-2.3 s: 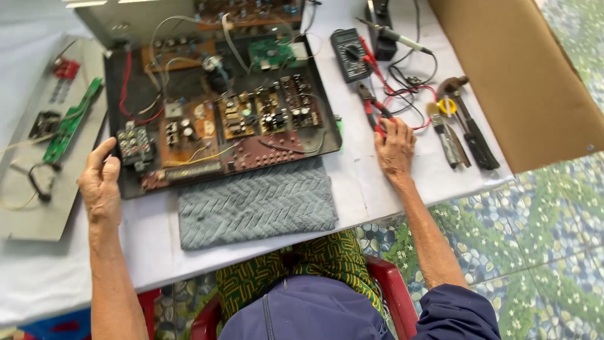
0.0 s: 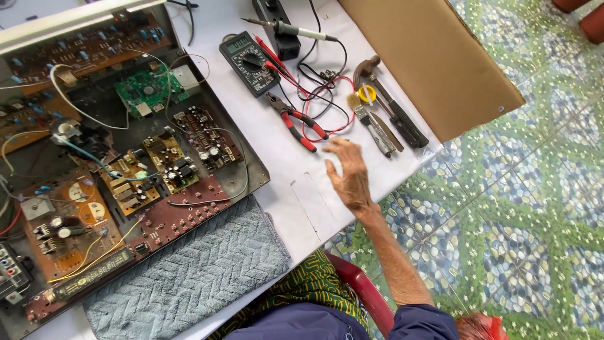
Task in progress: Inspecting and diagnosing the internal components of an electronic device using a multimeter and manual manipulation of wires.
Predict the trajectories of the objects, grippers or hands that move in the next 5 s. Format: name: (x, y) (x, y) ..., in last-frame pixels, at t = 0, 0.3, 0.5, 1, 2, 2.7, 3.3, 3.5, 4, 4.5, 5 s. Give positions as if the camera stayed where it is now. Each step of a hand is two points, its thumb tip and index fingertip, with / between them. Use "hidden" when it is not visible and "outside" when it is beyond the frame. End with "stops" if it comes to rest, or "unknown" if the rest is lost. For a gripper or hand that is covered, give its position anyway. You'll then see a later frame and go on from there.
open metal chassis with circuit boards: hidden hidden (105, 184) (117, 181) (118, 170) (121, 173) (117, 175) (117, 173) (114, 171) stops
folded grey towel: (189, 279) (189, 279) (189, 279) (189, 279) (189, 279) (189, 279) (189, 279) (189, 279) (189, 279) (197, 286) (190, 298)
right hand: (326, 159)/(322, 147) (256, 181)/(261, 153) (258, 174)/(257, 155) (266, 170)/(258, 156) (262, 165)/(258, 155) (262, 166)/(260, 154) (257, 170)/(258, 153) (258, 166)/(259, 152) (255, 171)/(255, 152) (260, 168)/(257, 153) (260, 168)/(256, 155)

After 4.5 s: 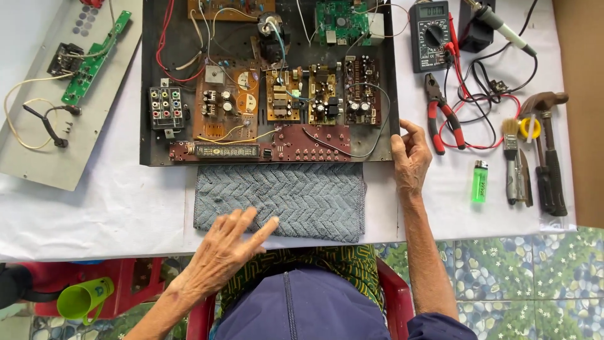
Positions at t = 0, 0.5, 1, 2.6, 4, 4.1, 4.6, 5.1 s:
light blue wire: (282, 49) (282, 49) (282, 49) (282, 49) (276, 23) (270, 15) stops
left hand: (260, 238)/(273, 216) (250, 247)/(259, 225) outside (78, 1)/outside outside outside outside outside
right hand: (396, 136)/(399, 121) (397, 136)/(398, 122) (397, 135)/(398, 122) outside (282, 33)/(282, 39) (278, 29)/(277, 21) (264, 38)/(259, 4) (263, 34)/outside

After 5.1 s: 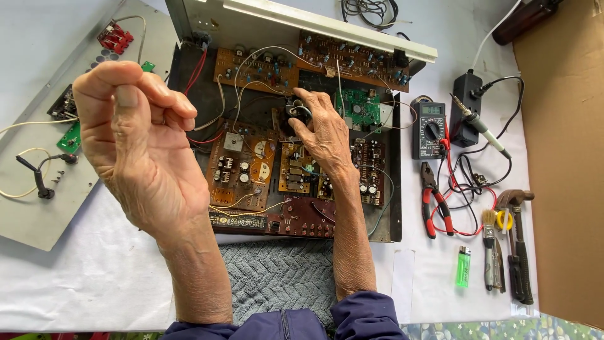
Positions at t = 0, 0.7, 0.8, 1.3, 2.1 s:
left hand: (129, 87)/(137, 82) (132, 87)/(137, 81) (136, 86)/(139, 83) (36, 116)/(24, 90) outside
right hand: (293, 119)/(296, 89) (292, 112)/(307, 92) (294, 110)/(311, 90) (287, 107)/(312, 67) (231, 124)/(239, 125)

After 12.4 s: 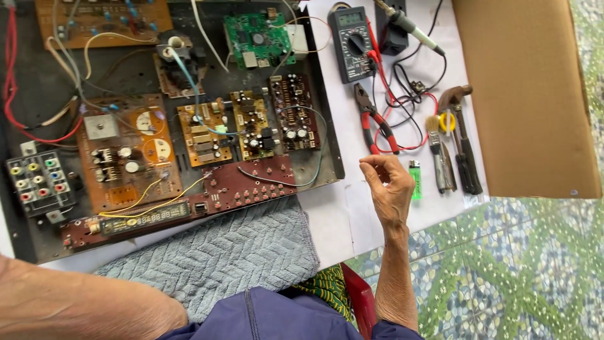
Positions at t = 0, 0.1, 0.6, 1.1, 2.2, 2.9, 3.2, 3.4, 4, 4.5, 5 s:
light blue wire: (189, 77) (189, 77) (189, 77) (189, 77) (191, 70) (194, 67) (195, 70) (196, 70) (198, 82) stops
right hand: (362, 164)/(363, 161) (361, 172)/(361, 171) (330, 179)/(331, 177) (424, 46)/(422, 20) (189, 79)/(191, 86) (192, 74)/(193, 82) (189, 69)/(193, 73) (188, 71)/(189, 76) (204, 91)/(199, 92) (208, 118)/(212, 120) (217, 53)/(215, 45)

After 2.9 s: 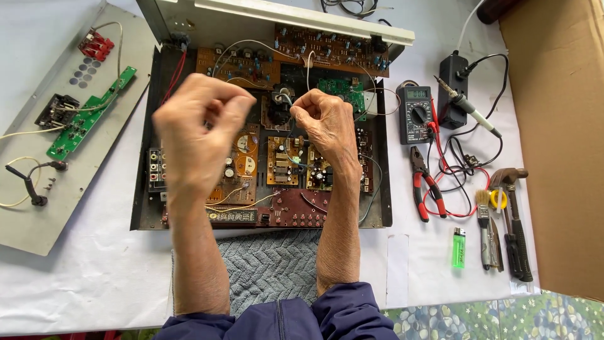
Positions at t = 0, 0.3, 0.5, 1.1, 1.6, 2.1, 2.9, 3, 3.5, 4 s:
left hand: (245, 97)/(245, 100) (289, 128)/(282, 117) (298, 130)/(292, 129) (295, 121)/(293, 127) (262, 97)/(263, 100) (276, 117)/(270, 84) (284, 109)/(281, 79) (287, 110)/(281, 78) (200, 97)/(201, 88) (206, 110)/(201, 108)
right hand: (295, 109)/(293, 115) (294, 105)/(294, 108) (293, 107)/(292, 110) (300, 122)/(296, 122) (295, 142)/(297, 144) (320, 98)/(319, 93) (334, 92)/(329, 89) (330, 96)/(327, 92) (323, 102)/(324, 104) (324, 94)/(328, 95)

